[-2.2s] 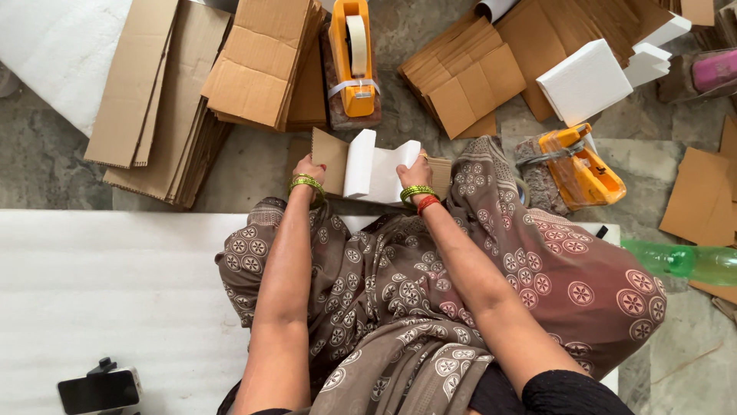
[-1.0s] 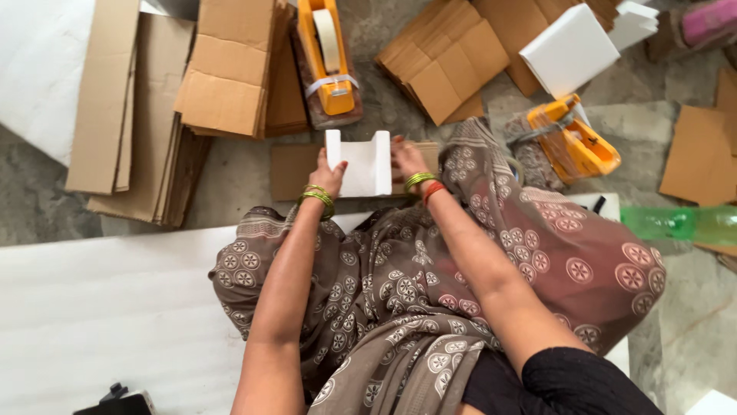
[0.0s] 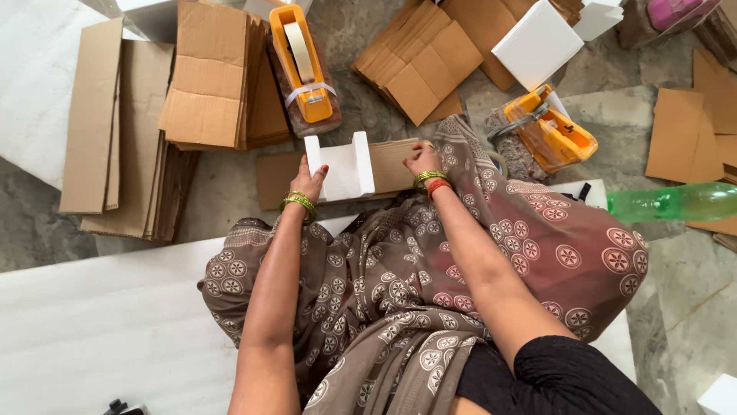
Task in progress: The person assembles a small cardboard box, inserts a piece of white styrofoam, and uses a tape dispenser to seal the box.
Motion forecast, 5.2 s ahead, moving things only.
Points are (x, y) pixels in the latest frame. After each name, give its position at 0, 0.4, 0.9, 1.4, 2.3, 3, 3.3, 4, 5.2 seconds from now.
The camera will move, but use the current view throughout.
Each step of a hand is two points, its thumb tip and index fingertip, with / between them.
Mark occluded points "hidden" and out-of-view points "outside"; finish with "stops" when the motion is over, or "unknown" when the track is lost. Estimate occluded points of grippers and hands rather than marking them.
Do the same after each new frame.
creased brown cardboard strip: (388, 166) (389, 167) (379, 170) (382, 159) (314, 180) (310, 179) (311, 179) (313, 176) (384, 161)
left hand: (327, 167)/(303, 156) (324, 168)/(301, 156) (326, 168)/(301, 157) (328, 167)/(305, 158) (298, 187)/(294, 167) (297, 187)/(292, 168) (297, 186)/(292, 168) (304, 186)/(300, 167) (342, 184)/(308, 163)
right hand: (408, 161)/(415, 153) (411, 167)/(426, 157) (377, 166)/(375, 161) (371, 159)/(392, 141) (375, 166)/(397, 158) (375, 165)/(391, 145) (373, 167)/(385, 137) (372, 168)/(378, 137) (370, 159)/(378, 151)

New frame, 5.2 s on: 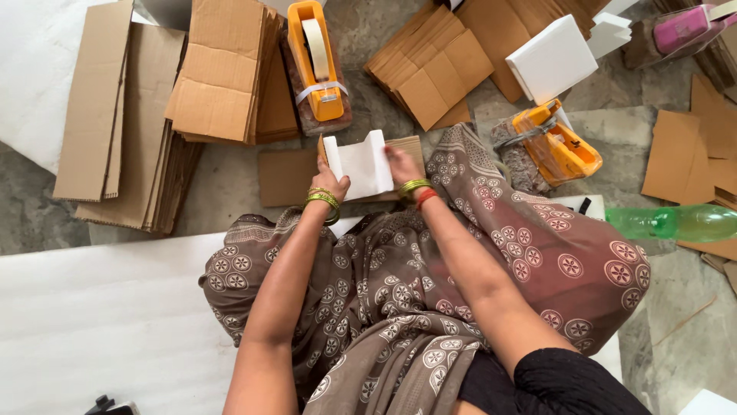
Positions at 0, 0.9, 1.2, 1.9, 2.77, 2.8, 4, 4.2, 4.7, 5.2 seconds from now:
white U-shaped styrofoam piece: (358, 167) (353, 166) (356, 165) (348, 170) (347, 174) (347, 175) (338, 202) (323, 193) (389, 133) (342, 180)
creased brown cardboard strip: (391, 159) (387, 158) (338, 193) (346, 205) (352, 207) (353, 208) (340, 173) (329, 158) (326, 171) (322, 132)
left hand: (348, 179)/(315, 155) (344, 176)/(312, 153) (333, 163)/(329, 186) (339, 208)/(322, 137) (335, 214)/(343, 146) (335, 215)/(344, 146) (353, 207)/(349, 153) (319, 173)/(339, 147) (297, 127)/(315, 115) (307, 131)/(327, 114)
right hand: (378, 157)/(386, 149) (369, 179)/(385, 146) (381, 166)/(376, 137) (368, 152)/(339, 135) (374, 172)/(370, 154) (372, 178)/(368, 160) (349, 181)/(349, 163) (348, 182)/(348, 167) (396, 148)/(399, 145) (371, 153)/(365, 157)

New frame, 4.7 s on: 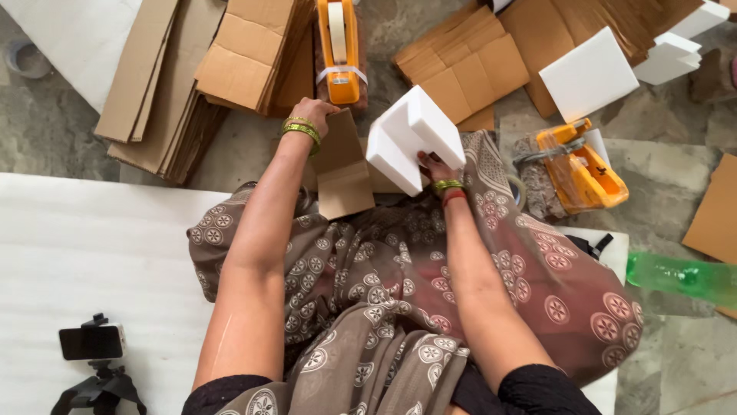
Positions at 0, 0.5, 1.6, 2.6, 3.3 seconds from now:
white U-shaped styrofoam piece: (412, 138) (360, 178) (371, 168) (364, 173) (379, 189)
creased brown cardboard strip: (341, 165) (343, 127) (346, 120) (362, 116) (347, 162)
left hand: (319, 118)/(339, 109) (328, 123)/(350, 109) (366, 101)/(358, 101) (358, 119)/(362, 105) (364, 179)/(376, 155)
right hand: (416, 153)/(421, 152) (391, 155)/(386, 159) (370, 172)/(374, 156) (372, 167)/(376, 159) (365, 168)/(366, 166)

